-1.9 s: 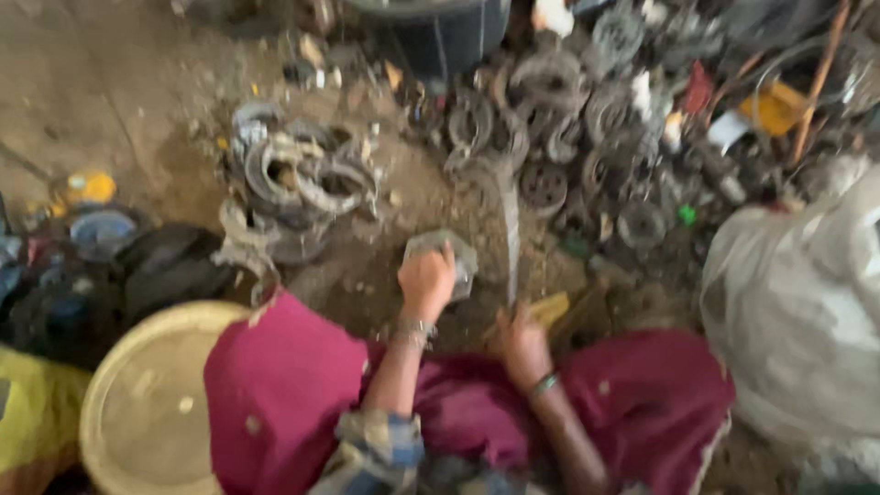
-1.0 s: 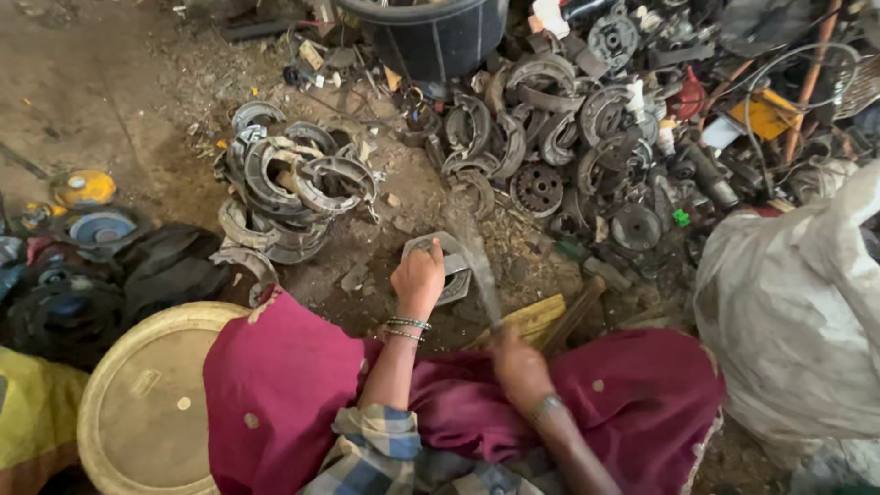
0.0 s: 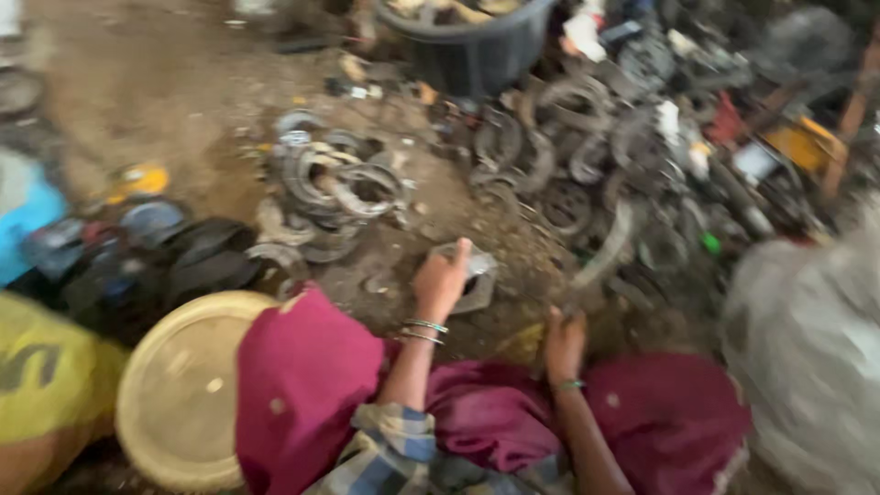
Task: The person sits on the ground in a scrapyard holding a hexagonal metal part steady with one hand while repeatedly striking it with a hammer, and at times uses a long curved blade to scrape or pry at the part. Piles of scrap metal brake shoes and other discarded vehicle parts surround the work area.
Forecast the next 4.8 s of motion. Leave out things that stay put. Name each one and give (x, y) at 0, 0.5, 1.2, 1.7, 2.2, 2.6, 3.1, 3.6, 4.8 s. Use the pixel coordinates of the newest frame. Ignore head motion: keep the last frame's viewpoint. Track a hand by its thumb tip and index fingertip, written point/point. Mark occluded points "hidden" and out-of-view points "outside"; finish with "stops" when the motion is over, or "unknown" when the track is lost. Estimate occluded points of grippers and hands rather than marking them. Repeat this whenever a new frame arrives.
long curved blade: (588, 275) (573, 296) stops
wooden-handled hammer: (606, 321) (606, 321) (606, 321) (606, 321) (606, 321) (606, 321) (611, 328) (611, 322) (509, 284)
light gray brake shoe: (476, 264) (437, 212) (302, 143) stops
dusty curved brake shoe: (500, 197) (500, 197) (500, 197) (504, 199) (494, 239) (472, 251) (477, 268) (476, 268) (474, 258)
left hand: (465, 243)/(451, 276) (451, 213)/(421, 227) (422, 204)/(392, 167) (434, 208)/(406, 173) (473, 266)/(472, 214) (479, 274)/(462, 262) (474, 278)/(473, 274) (480, 304)/(469, 293) (486, 284)/(482, 284)
right hand: (553, 304)/(561, 312) (537, 305)/(550, 297) (529, 285)/(552, 260) (512, 208)/(531, 211) (519, 259)/(520, 229) (577, 287)/(622, 276) (585, 290)/(589, 297) (611, 274)/(600, 273) (561, 318)/(579, 306)

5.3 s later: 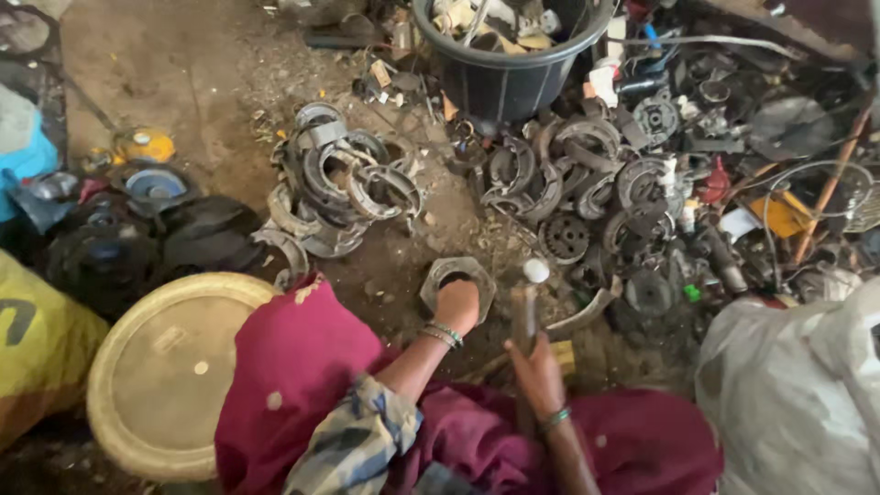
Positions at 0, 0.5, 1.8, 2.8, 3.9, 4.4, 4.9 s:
wooden-handled hammer: (525, 316) (547, 312) (666, 327) (536, 327) (733, 328) (561, 321) (513, 332)
left hand: (477, 288)/(474, 287) (474, 299)/(472, 300) (470, 301)/(469, 304) (469, 296)/(468, 301) (469, 304)/(468, 307) stops
right hand: (514, 340)/(530, 328) (521, 334)/(540, 326) (604, 346)/(604, 342) (524, 346)/(539, 346) (647, 349)/(644, 338) (545, 351)/(558, 349) (512, 354)/(532, 354)

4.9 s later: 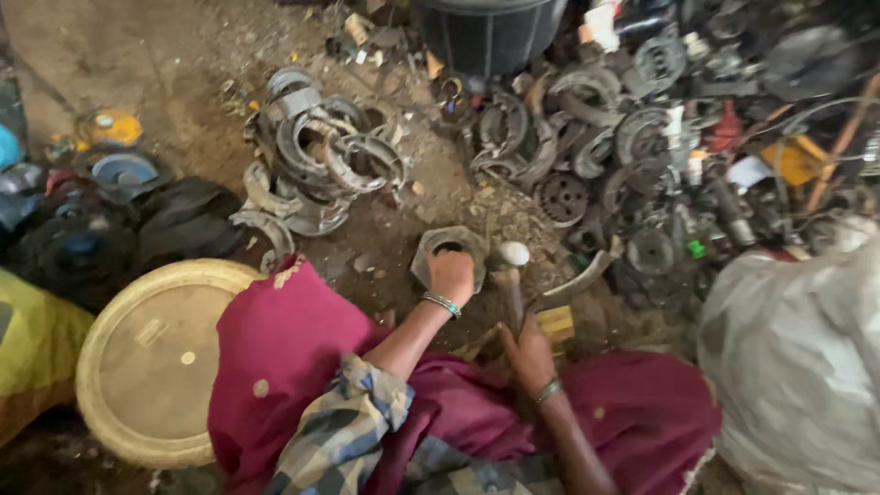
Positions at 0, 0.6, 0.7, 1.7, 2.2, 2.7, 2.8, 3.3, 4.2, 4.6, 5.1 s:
wooden-handled hammer: (512, 296) (623, 283) (513, 295) (579, 279) (512, 295) (746, 289) (632, 284) (595, 263) (694, 293) (521, 296) (516, 308)
right hand: (511, 318)/(532, 317) (571, 310)/(577, 305) (515, 316)/(522, 311) (561, 314)/(568, 316) (508, 321)/(527, 322) (636, 310)/(635, 300) (570, 315)/(577, 311) (565, 302)/(576, 297) (608, 319)/(614, 308) (509, 327)/(530, 321) (506, 323)/(507, 331)

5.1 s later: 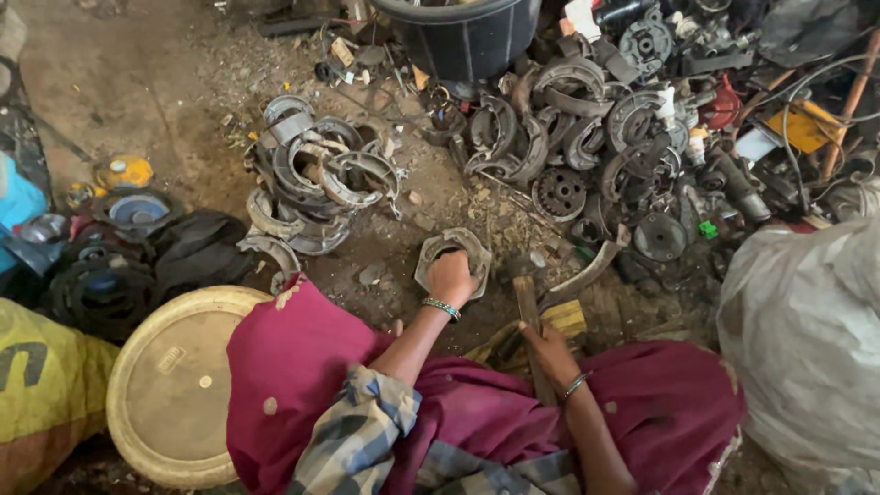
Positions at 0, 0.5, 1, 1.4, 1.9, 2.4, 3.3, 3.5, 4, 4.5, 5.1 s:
wooden-handled hammer: (528, 305) (522, 306) (521, 309) (520, 309) (521, 310) (517, 305) (512, 301) (514, 303) (515, 288) (481, 293) (398, 188)
dusty curved brake shoe: (472, 250) (485, 272) (482, 275) (464, 252) (465, 250) (471, 256) (475, 255) (476, 257) (480, 262) (488, 271) (488, 271)
left hand: (481, 273)/(466, 267) (466, 227)/(447, 254) (471, 241)/(450, 262) (470, 247)/(455, 237) (470, 247)/(457, 230) (475, 267)/(462, 245) (466, 291)/(454, 277) (466, 290)/(457, 279) (501, 267)/(478, 221) (482, 259)/(468, 233) (419, 169)/(383, 139)
right hand: (520, 322)/(522, 330) (514, 324)/(521, 325) (514, 329)/(519, 332) (514, 328)/(517, 331) (514, 328)/(518, 330) (508, 321)/(514, 330) (503, 318)/(505, 327) (503, 318)/(504, 323) (503, 330)/(505, 312) (531, 337)/(509, 311) (544, 314)/(529, 301)

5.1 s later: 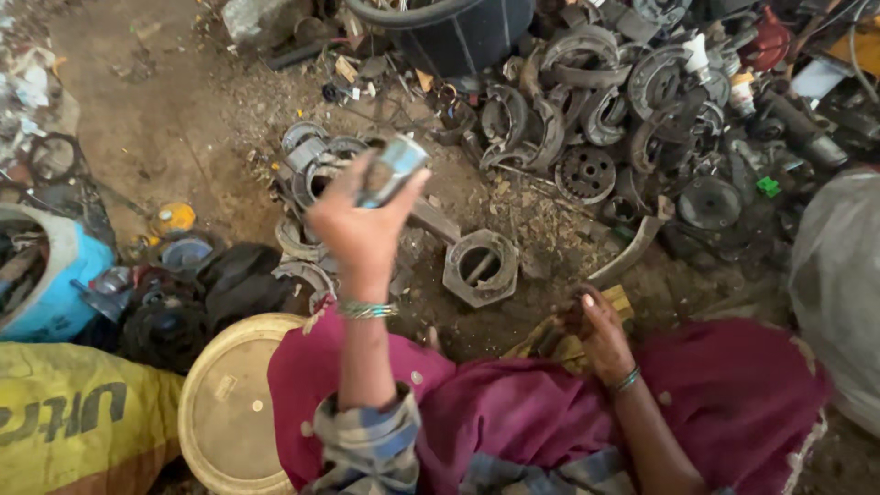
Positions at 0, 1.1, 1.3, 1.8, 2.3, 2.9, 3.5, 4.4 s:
wooden-handled hammer: (406, 195) (432, 213) (434, 208) (454, 203) (441, 207) (439, 205) (520, 257) (563, 295)
left hand: (423, 172)/(383, 149) (444, 199)/(400, 179) (454, 199)/(413, 178) (478, 211)/(433, 172) (464, 206)/(421, 181) (462, 203)/(423, 181) (529, 259)/(503, 211) (534, 234)/(526, 221)
right hand: (587, 300)/(570, 288) (570, 307)/(562, 295) (571, 304)/(562, 292) (569, 301)/(564, 289) (563, 309)/(557, 297) (561, 310)/(556, 296) (578, 329)/(606, 284) (546, 327)/(556, 324)

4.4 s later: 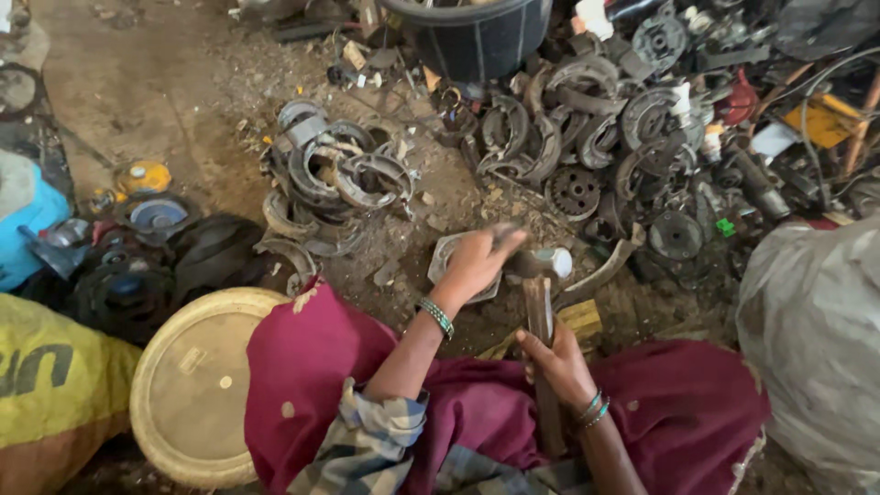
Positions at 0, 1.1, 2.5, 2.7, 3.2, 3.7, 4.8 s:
wooden-handled hammer: (539, 305) (587, 265) (635, 251) (624, 250) (613, 242) (535, 284) (657, 257)
dusty curved brake shoe: (488, 275) (487, 247) stops
left hand: (518, 245)/(511, 231) (483, 278)/(485, 274) (483, 278)/(484, 282) (483, 280)/(485, 282) (490, 288)/(487, 281) (483, 272)/(484, 276) (486, 281)/(486, 285)
right hand: (520, 334)/(528, 332) (566, 289)/(572, 291) (603, 279)/(607, 272) (581, 279)/(585, 273) (585, 274)/(591, 268) (525, 295)/(537, 293) (619, 285)/(625, 269)

